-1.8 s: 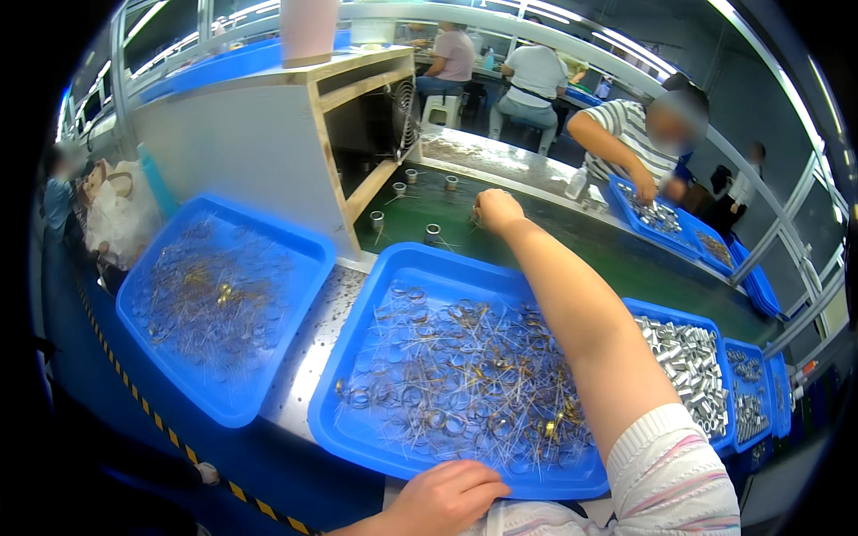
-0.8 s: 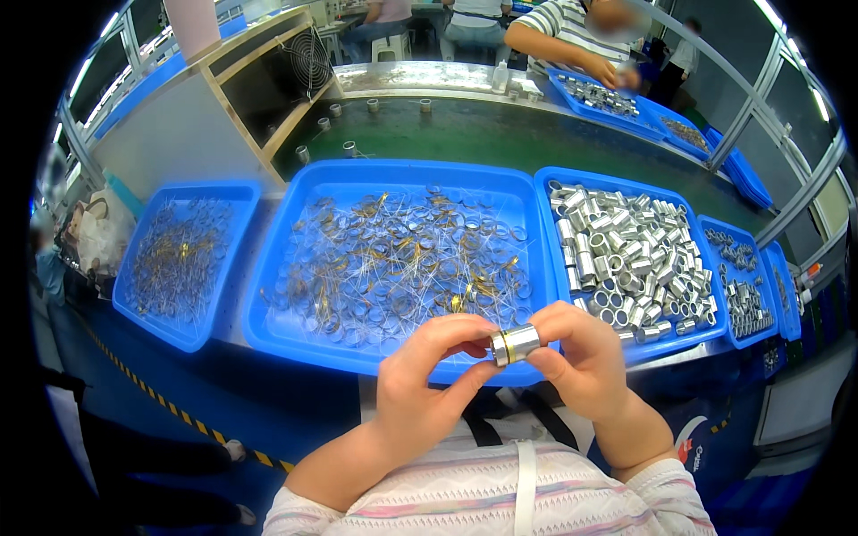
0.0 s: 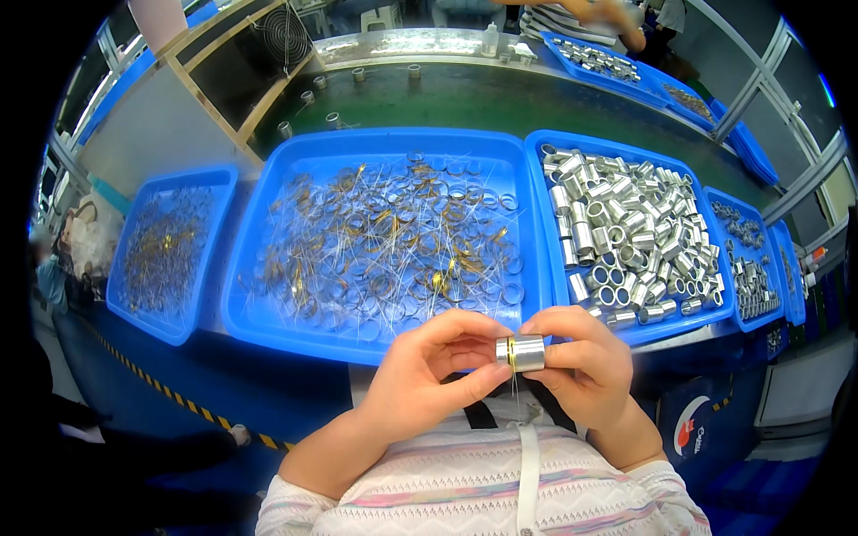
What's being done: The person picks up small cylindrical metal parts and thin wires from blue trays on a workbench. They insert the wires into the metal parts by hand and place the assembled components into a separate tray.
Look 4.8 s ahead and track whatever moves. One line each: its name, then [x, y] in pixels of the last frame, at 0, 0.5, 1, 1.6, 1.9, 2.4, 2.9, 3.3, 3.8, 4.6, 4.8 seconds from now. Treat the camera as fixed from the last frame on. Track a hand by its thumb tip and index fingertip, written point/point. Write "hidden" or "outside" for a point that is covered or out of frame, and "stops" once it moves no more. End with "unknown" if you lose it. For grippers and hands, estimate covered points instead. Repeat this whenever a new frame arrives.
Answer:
silver metal cylinder: [526, 352] [525, 361] [501, 347] [556, 250] [603, 159] hidden hidden hidden hidden hidden hidden
yellow-taped ring with wires: [507, 354] [507, 362] [484, 347] [457, 322] [351, 275] [323, 298] hidden hidden hidden hidden hidden
silver metal cylinder: [332, 121] [332, 121] [332, 121] [332, 121] [332, 121] [332, 121] [335, 137] [450, 307] [505, 343] [514, 340] [480, 343]
yellow-taped ring with wires: hidden hidden hidden hidden hidden hidden [322, 149] [426, 313] [486, 347] [493, 341] [463, 340]
left hand: [504, 378]/[503, 331] [507, 384]/[502, 340] [482, 346]/[485, 305] [458, 346]/[457, 304] [356, 291]/[347, 259] [321, 311]/[313, 297] [304, 308]/[295, 274] [421, 337]/[411, 293] [476, 371]/[471, 326] [494, 368]/[487, 318] [471, 366]/[467, 317]
right hand: [517, 374]/[533, 354] [514, 379]/[533, 363] [502, 330]/[507, 319] [562, 270]/[568, 260] [604, 163]/[602, 152] [378, 114]/[379, 110] [339, 138]/[341, 139] [468, 326]/[461, 301] [508, 370]/[516, 344] [512, 355]/[523, 338] [499, 358]/[509, 343]

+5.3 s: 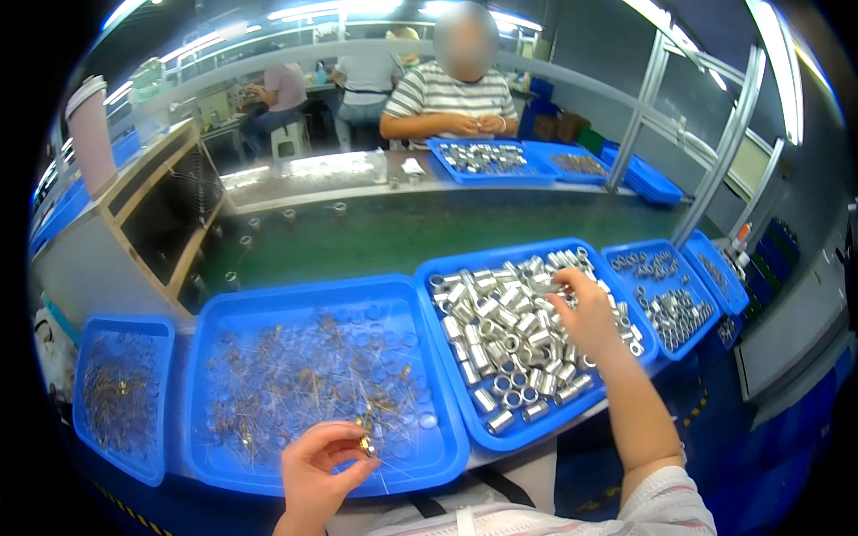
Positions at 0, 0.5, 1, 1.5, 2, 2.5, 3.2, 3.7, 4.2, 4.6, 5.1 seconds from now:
yellow-taped ring with wires: [366, 446] [305, 437] hidden hidden hidden hidden hidden hidden hidden hidden hidden
silver metal cylinder: [232, 280] [232, 280] [224, 283] [212, 289] [304, 399] [346, 418] [362, 459] [400, 466] [432, 470] [453, 472] [439, 466]
yellow-taped ring with wires: hidden hidden hidden hidden [327, 383] [360, 402] [373, 436] hidden hidden hidden [426, 468]
left hand: [376, 461]/[361, 431] [310, 449]/[299, 427] [258, 464]/[247, 443] [249, 469]/[243, 458] [294, 484]/[289, 473] [319, 487]/[315, 474] [343, 477]/[338, 457] [385, 478]/[384, 462] [401, 460]/[402, 450] [445, 476]/[443, 468] [422, 484]/[424, 468]
right hand: [550, 296]/[557, 281] [451, 275]/[448, 264] [253, 277]/[260, 267] [241, 276]/[239, 272] [337, 373]/[329, 367] [370, 392]/[363, 387] [390, 427]/[380, 423] [460, 444]/[457, 437] [439, 460]/[436, 458] [454, 461]/[452, 451] [448, 476]/[449, 461]

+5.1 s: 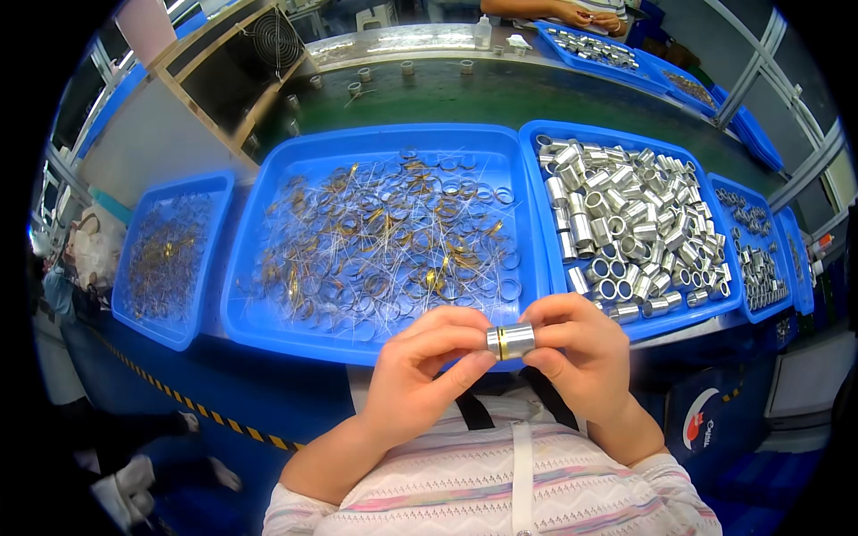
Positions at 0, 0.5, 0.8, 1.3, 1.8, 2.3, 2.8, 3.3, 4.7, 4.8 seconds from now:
silver metal cylinder: [516, 340] [512, 342] [512, 348] [516, 346] [497, 356] [503, 354] [627, 223] hidden hidden hidden
yellow-taped ring with wires: [496, 343] [493, 345] [492, 348] [496, 349] [476, 357] [479, 360] [406, 360] [379, 366] hidden hidden
left hand: [485, 363]/[494, 343] [487, 365]/[483, 331] [489, 373]/[488, 327] [485, 370]/[488, 330] [479, 375]/[477, 333] [471, 372]/[470, 338] [403, 370]/[404, 344] [379, 383]/[375, 349] [142, 292]/[129, 268] [184, 300]/[176, 273]
right hand: [519, 359]/[526, 339] [511, 362]/[516, 341] [507, 364]/[516, 343] [510, 366]/[518, 345] [506, 374]/[518, 354] [508, 369]/[518, 352] [623, 227]/[630, 206] [621, 271]/[622, 260] [503, 341]/[510, 308] [568, 285]/[582, 255]

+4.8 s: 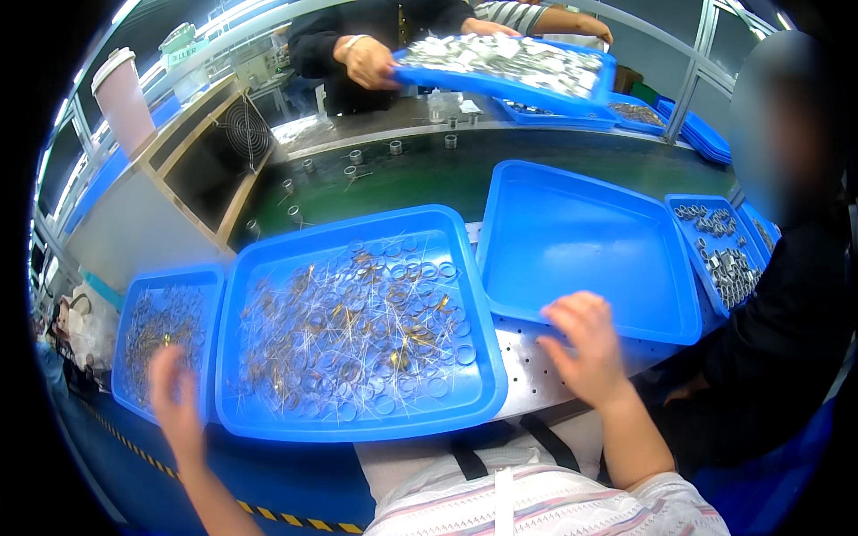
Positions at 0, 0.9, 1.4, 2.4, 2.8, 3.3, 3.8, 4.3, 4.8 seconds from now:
silver metal cylinder: [295, 214] [295, 214] [295, 214] [398, 350] [516, 422] [535, 425] [542, 418] [535, 433] [525, 428]
yellow-taped ring with wires: hidden hidden hidden [390, 358] [498, 422] [518, 428] [526, 421] [518, 435] [507, 430]
empty blue plastic tray: [587, 255] [588, 284] stops
left hand: [190, 376]/[181, 351] [374, 435]/[379, 424] [359, 455]/[347, 450] [369, 393]/[369, 354] [496, 442]/[488, 406] [504, 444]/[500, 406] [516, 447]/[510, 404] [518, 456]/[516, 417] [508, 453]/[508, 414]
right hand: [542, 343]/[549, 314] [596, 386]/[604, 369] [501, 344]/[497, 338] [424, 359]/[420, 349] [522, 441]/[528, 420] [534, 441]/[543, 425] [536, 437]/[544, 417] [527, 449]/[542, 431] [522, 439]/[533, 423]

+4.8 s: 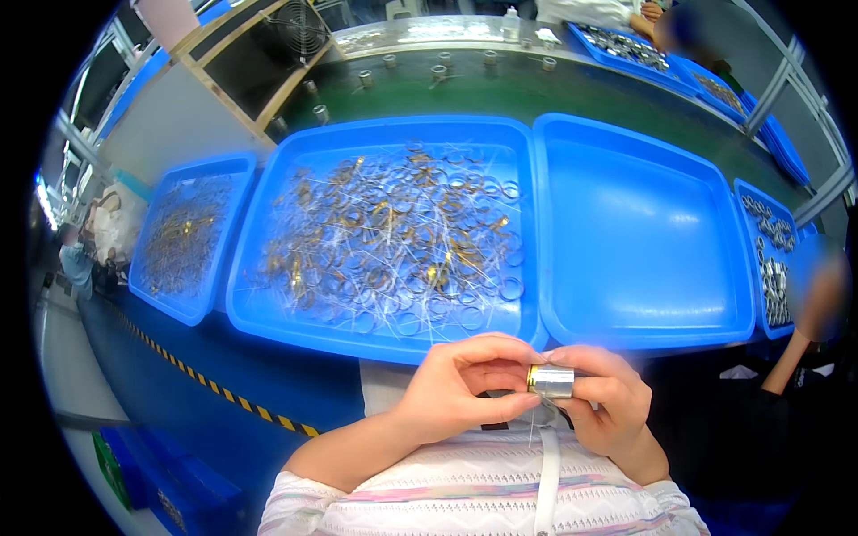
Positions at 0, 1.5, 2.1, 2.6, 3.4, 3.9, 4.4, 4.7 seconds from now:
silver metal cylinder: [554, 382] [592, 268] [596, 274] hidden hidden [613, 272] [600, 324] [575, 362]
silver metal cylinder: [438, 74] [438, 74] [438, 74] [399, 80] [508, 319] [465, 316] [466, 327] [479, 337]
yellow-taped ring with wires: hidden hidden hidden hidden [479, 330] [441, 329] [430, 343] [441, 352]
left hand: [526, 406]/[536, 360] [437, 373]/[438, 355] [389, 378]/[388, 353] [343, 362]/[354, 342] [466, 338]/[465, 306] [438, 343]/[432, 311] [430, 371]/[409, 324] [447, 382]/[426, 340]
right hand: [546, 393]/[564, 378] [602, 289]/[599, 267] [504, 175]/[494, 150] [386, 75]/[392, 72] [585, 299]/[590, 280] [610, 288]/[618, 281] [593, 331]/[593, 305] [525, 376]/[540, 337]

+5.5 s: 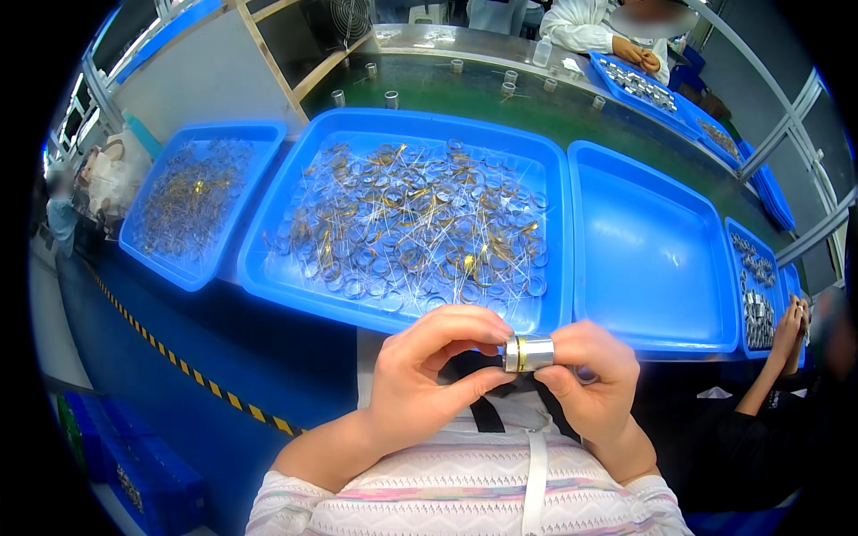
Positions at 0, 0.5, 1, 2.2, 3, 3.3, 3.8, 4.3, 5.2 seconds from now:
silver metal cylinder: [586, 374] [581, 383] [574, 395] [633, 290] hidden hidden hidden hidden hidden
silver metal cylinder: [534, 354] [523, 359] [522, 373] [542, 322] [525, 296] [549, 300] [560, 320] [603, 265] hidden
yellow-taped ring with wires: [515, 354] [510, 359] [511, 371] [507, 330] [496, 311] [519, 322] [526, 338] [507, 319] hidden
left hand: [505, 378]/[502, 327] [505, 388]/[506, 339] [509, 395]/[512, 348] [507, 359]/[506, 311] [499, 336]/[495, 289] [519, 348]/[518, 300] [524, 360]/[525, 319] [501, 340]/[501, 298] [432, 352]/[445, 331]
right hand: [527, 376]/[540, 355] [522, 378]/[537, 360] [518, 385]/[535, 370] [624, 296]/[630, 271] [630, 170]/[631, 149] [539, 352]/[542, 291] [541, 357]/[547, 317] [592, 310]/[598, 275] [431, 109]/[433, 106]

